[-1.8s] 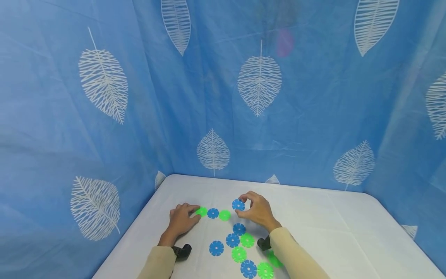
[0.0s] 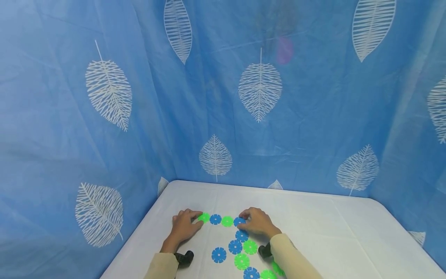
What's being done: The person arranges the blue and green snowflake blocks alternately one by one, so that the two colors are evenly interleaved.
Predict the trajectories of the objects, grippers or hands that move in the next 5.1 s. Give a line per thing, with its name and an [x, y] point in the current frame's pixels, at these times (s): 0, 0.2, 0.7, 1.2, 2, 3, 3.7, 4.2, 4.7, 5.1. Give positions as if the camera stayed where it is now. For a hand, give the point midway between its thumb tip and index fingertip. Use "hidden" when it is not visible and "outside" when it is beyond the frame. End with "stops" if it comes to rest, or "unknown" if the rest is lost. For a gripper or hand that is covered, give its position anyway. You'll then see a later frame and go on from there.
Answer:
right hand: [240, 224] [240, 224] [243, 220] [258, 205] [269, 217] [277, 246] [280, 262] [281, 265] stops

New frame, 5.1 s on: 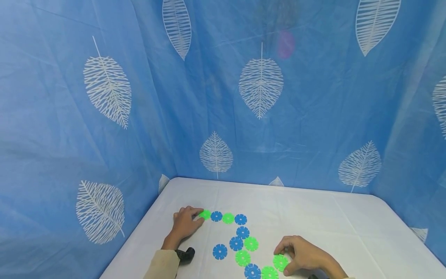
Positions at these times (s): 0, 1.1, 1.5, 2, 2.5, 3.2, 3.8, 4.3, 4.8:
green snowflake block: [280, 263] [281, 264] [281, 264] [281, 265] [281, 263] [281, 243] [274, 222] [266, 215] [258, 212]
right hand: [283, 264] [283, 265] [282, 266] [282, 266] [282, 263] [282, 244] [274, 223] [266, 217] [258, 215]

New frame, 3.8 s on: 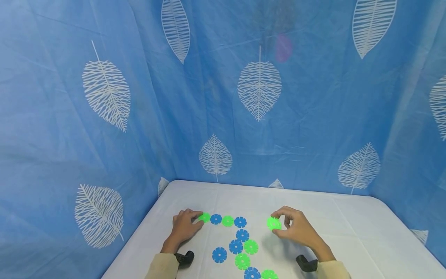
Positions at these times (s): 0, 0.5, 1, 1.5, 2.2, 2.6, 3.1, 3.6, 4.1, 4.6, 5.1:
green snowflake block: [274, 224] [266, 217] [258, 214] [252, 218] [252, 222] stops
right hand: [273, 226] [265, 219] [258, 217] [252, 221] [253, 224] [253, 225] [253, 225] [253, 224] [253, 217] [264, 211] [261, 222]

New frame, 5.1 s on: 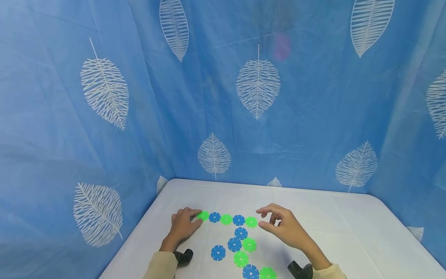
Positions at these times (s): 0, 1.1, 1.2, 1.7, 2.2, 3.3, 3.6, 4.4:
right hand: [260, 220] [258, 252] [256, 254] [252, 267] [251, 272] stops

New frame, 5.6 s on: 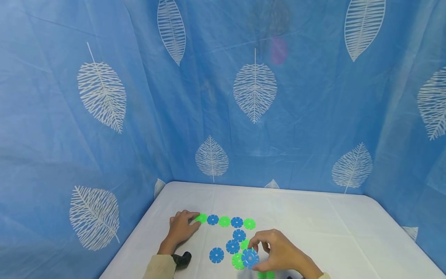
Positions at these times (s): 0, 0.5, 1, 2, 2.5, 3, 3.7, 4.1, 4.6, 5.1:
blue snowflake block: [250, 258] [254, 235] [258, 215] [262, 216] [263, 224] stops
right hand: [252, 260] [256, 236] [261, 219] [265, 218] [265, 225] [264, 227] [264, 227] [264, 227] [265, 225] [266, 215]

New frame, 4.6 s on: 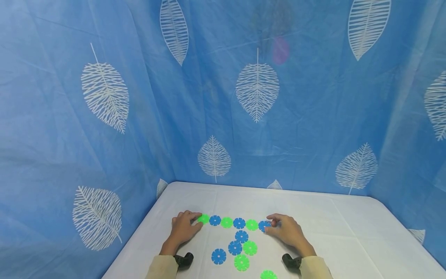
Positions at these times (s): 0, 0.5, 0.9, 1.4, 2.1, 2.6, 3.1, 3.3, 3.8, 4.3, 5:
right hand: [267, 226] [268, 216] [267, 213] [269, 228] [270, 256] [269, 272] outside stops

